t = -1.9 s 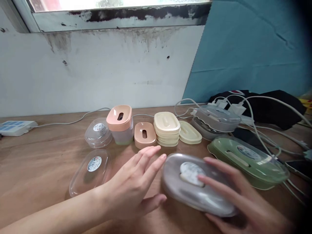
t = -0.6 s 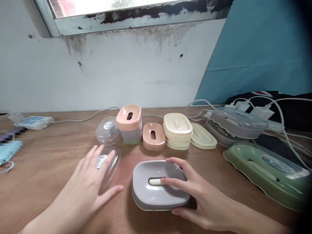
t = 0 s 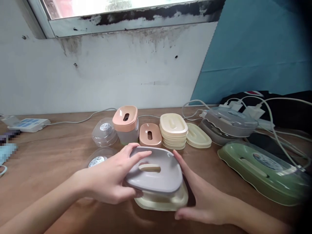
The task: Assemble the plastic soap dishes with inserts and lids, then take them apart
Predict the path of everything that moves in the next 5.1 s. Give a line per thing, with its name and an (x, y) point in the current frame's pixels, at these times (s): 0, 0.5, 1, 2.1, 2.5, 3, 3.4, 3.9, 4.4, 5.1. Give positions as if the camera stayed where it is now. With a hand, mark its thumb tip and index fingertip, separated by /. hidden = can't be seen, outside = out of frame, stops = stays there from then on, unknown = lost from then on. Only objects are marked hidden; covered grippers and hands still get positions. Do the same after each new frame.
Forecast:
gray slotted soap dish insert: (154, 170) (156, 179) (160, 158) (149, 131) stops
cream soap dish base: (162, 197) (150, 199) (155, 193) (159, 185) (185, 187) (198, 133) stops
clear soap dish lid with sticker: (263, 166) (263, 166) (263, 166) (263, 166) (263, 166) (263, 166) (249, 164) (192, 192) (163, 183) (98, 166)
green slotted soap dish insert: (260, 173) (260, 173) (260, 173) (260, 173) (260, 173) (260, 173) (247, 168) (190, 199) (162, 189) (164, 182)
left hand: (131, 189)/(150, 154) (132, 180)/(155, 176) (128, 197)/(141, 181) (139, 199)/(148, 191) (137, 193)/(144, 170) (137, 194)/(144, 172) (137, 194)/(144, 174) (144, 206)/(149, 172) (153, 216)/(151, 166) (93, 177)/(90, 157)
right hand: (175, 212)/(175, 152) (175, 209)/(164, 193) (167, 184)/(155, 170) (159, 195)/(144, 166) (200, 206)/(179, 180) (192, 138)/(196, 131) (216, 152)/(225, 138) (202, 210)/(185, 184) (172, 210)/(166, 159) (176, 203)/(161, 179)

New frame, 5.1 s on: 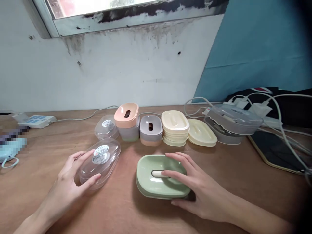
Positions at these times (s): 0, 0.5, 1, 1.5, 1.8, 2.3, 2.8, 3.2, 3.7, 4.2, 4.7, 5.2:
green slotted soap dish insert: (163, 175) (160, 174) (160, 172) (164, 109) (147, 119) (149, 123) stops
cream soap dish base: (162, 184) (160, 182) (157, 188) (157, 176) (154, 175) (159, 176) (163, 179) (222, 126) (198, 127) stops
clear soap dish lid with sticker: (234, 116) (234, 116) (234, 116) (234, 116) (234, 116) (234, 116) (234, 116) (234, 116) (234, 116) (229, 114) (191, 198) (157, 168)
gray slotted soap dish insert: (233, 122) (233, 122) (233, 122) (233, 122) (233, 122) (233, 122) (233, 122) (233, 122) (233, 122) (229, 120) (190, 204) (162, 183)
cream soap dish base: hidden hidden hidden hidden hidden hidden hidden hidden hidden hidden (184, 209) (160, 190)
left hand: (96, 169)/(93, 151) (99, 174)/(95, 154) (130, 190)/(130, 158) (160, 227)/(174, 189) (154, 217)/(176, 205) (156, 197)/(164, 176) (151, 193)/(165, 179) (149, 193)/(165, 174) (149, 193)/(164, 172) (155, 196)/(164, 187) (161, 217)/(160, 158) (148, 191)/(152, 149)
right hand: (174, 196)/(161, 173) (171, 194)/(159, 173) (168, 188)/(167, 177) (159, 125)/(170, 119) (140, 125)/(154, 121) (150, 134)/(153, 126) (176, 208)/(159, 169) (221, 138)/(229, 121) (202, 125)/(208, 116) (222, 112)/(241, 108) (218, 233)/(192, 182) (182, 207)/(176, 149)

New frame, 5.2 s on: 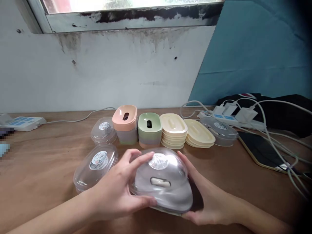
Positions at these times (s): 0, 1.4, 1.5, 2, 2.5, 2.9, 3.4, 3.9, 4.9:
clear soap dish lid with sticker: (159, 173) (97, 165) stops
gray slotted soap dish insert: (163, 189) (190, 136) (188, 123) (149, 118) (147, 121) stops
cream soap dish base: (163, 196) (162, 185) (162, 185) (163, 184) (163, 184) (165, 181) (217, 121) (200, 128) (200, 128)
clear soap dish lid with sticker: (219, 128) (219, 128) (219, 128) (219, 128) (219, 128) (219, 128) (219, 126) (219, 125) (198, 203)
gray slotted soap dish insert: (218, 133) (218, 133) (218, 133) (218, 133) (218, 133) (218, 133) (219, 133) (219, 132) (197, 209)
left hand: (151, 199)/(154, 154) (128, 192)/(132, 163) (143, 201)/(151, 172) (164, 211)/(162, 177) (165, 211)/(162, 177) (162, 204)/(155, 160) (158, 193)/(155, 159) (155, 184)/(154, 162) (167, 227)/(174, 172)
right hand: (184, 212)/(177, 153) (190, 153)/(190, 141) (186, 136)/(190, 129) (141, 124)/(154, 121) (146, 135)/(150, 122) (171, 205)/(157, 168) (213, 134)/(215, 119) (215, 122)/(210, 120) outside/(200, 213)

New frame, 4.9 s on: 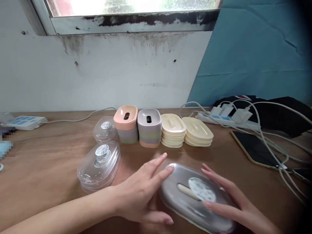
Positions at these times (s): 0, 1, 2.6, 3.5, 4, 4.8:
clear soap dish lid with sticker: (196, 194) (103, 124) stops
gray slotted soap dish insert: (195, 200) (163, 183) (164, 180) (166, 180) (158, 150) (150, 117)
cream soap dish base: (192, 206) (161, 190) (164, 188) (167, 207) (168, 192) (168, 191)
left hand: (168, 218)/(174, 167) (108, 125)/(96, 116) (161, 208)/(161, 162) (155, 204)/(160, 168) (154, 204)/(159, 183) (162, 215)/(160, 178)
right hand: (213, 225)/(198, 205) (184, 204)/(164, 159) (181, 203)/(165, 154) (200, 192)/(171, 183) unknown

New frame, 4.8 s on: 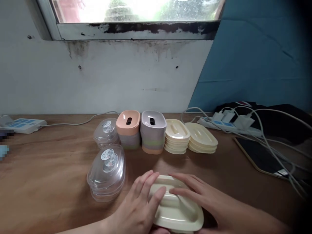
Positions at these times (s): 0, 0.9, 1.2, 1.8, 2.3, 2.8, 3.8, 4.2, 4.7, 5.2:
gray slotted soap dish insert: (153, 122) (153, 122) (153, 122) (151, 110) (131, 118) stops
cream soap dish base: (175, 203) (200, 131) stops
left hand: (168, 231)/(166, 188) (150, 216)/(164, 193) (158, 223)/(163, 204) (163, 215)/(160, 201) (164, 219)/(160, 202) (163, 221)/(160, 202) (150, 209)/(158, 189) (151, 209)/(158, 188) (160, 210)/(160, 177) (158, 208)/(160, 179)
right hand: outside/(170, 190) (196, 143)/(206, 127) (188, 135)/(191, 120) (147, 122)/(142, 109) (132, 130)/(129, 117) (127, 127)/(121, 118) (170, 197)/(154, 177) (168, 195)/(154, 177) (166, 194)/(153, 172) (166, 193)/(153, 173)

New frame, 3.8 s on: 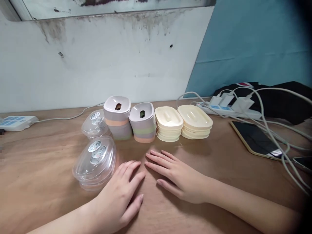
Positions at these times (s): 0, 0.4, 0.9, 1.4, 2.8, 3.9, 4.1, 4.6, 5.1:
cream soap dish base: (169, 117) (169, 117) (169, 117) (169, 117) (169, 117) (167, 116) (172, 106) (149, 179) (154, 163)
left hand: (139, 194)/(147, 176) (139, 194)/(147, 175) (148, 194)/(150, 164) (146, 193)/(150, 167) (145, 193)/(149, 169) (145, 193)/(151, 169) (144, 192)/(150, 166) (132, 178)/(130, 147) (146, 177)/(143, 157)
right hand: (158, 182)/(144, 165) (157, 181)/(144, 165) (155, 180)/(144, 160) (155, 179)/(144, 161) (174, 120)/(172, 109) (171, 124)/(170, 126) (176, 120)/(174, 120) (176, 181)/(167, 186) (170, 174)/(159, 157)

